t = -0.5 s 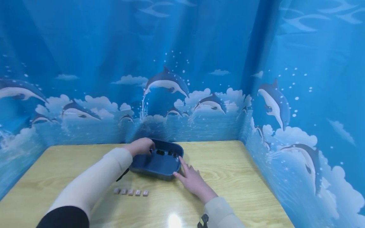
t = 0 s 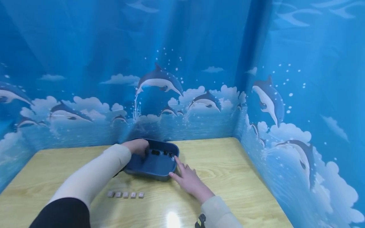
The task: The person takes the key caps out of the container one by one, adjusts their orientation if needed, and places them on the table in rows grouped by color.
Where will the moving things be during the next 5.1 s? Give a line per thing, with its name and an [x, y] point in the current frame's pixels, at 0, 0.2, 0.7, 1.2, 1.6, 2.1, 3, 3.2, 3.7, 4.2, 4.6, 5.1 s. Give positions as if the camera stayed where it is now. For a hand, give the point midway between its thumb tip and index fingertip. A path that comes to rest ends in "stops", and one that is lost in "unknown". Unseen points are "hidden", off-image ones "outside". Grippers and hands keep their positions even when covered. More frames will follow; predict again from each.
black key cap: [145, 152] [146, 152] [147, 152] [150, 158] [149, 165] [144, 194] [139, 204] stops
left hand: [145, 156] [144, 156] [148, 155] [151, 160] [150, 167] [143, 196] [138, 206] [137, 207] [136, 197] [148, 170] [150, 158] [156, 153]

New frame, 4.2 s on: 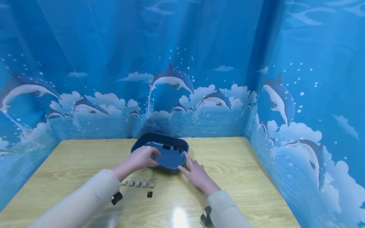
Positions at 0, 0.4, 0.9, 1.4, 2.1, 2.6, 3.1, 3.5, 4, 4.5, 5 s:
black key cap: [165, 147] [165, 147] [165, 147] [166, 147] [167, 148] [162, 152] [152, 161] [146, 174] [141, 187] [142, 192] [143, 193]
left hand: [159, 162] [161, 152] [167, 148] [165, 150] [165, 152] [162, 154] [154, 164] [148, 177] [142, 191] [142, 195] [144, 192]

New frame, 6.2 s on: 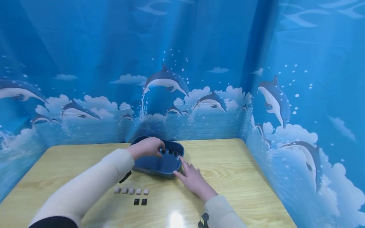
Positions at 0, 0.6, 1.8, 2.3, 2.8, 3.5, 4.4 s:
black key cap: [164, 151] hidden hidden [156, 160] [143, 175] [126, 198] [128, 199]
left hand: [163, 155] [166, 152] [164, 161] [159, 166] [146, 178] [128, 200] [129, 202]

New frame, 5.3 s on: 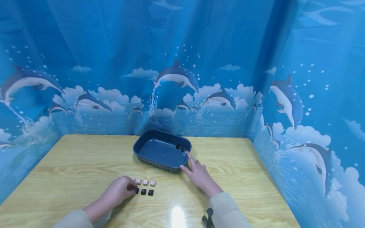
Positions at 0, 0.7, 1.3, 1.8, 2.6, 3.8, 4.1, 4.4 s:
black key cap: [178, 146] [178, 146] [178, 146] [178, 146] hidden hidden [177, 151] [172, 156]
left hand: [135, 192] [139, 184] [159, 161] [174, 151] [180, 149] [177, 157] [178, 156] [176, 159]

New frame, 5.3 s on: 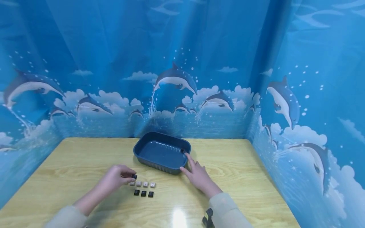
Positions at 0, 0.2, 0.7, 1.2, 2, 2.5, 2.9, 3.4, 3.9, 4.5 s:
black key cap: [134, 177] [130, 182] [131, 190] stops
left hand: [135, 178] [130, 185] [130, 192] [129, 192] [142, 173] [165, 156] [176, 152] [183, 151] [184, 151] [180, 155]

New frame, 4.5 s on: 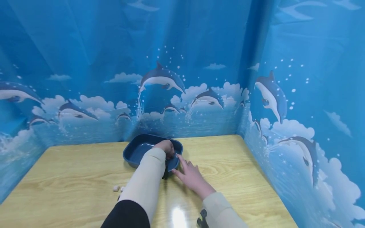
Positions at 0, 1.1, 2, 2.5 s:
black key cap: hidden [158, 151] [116, 184] [111, 193]
left hand: [172, 156] [162, 152] [116, 185] [111, 195]

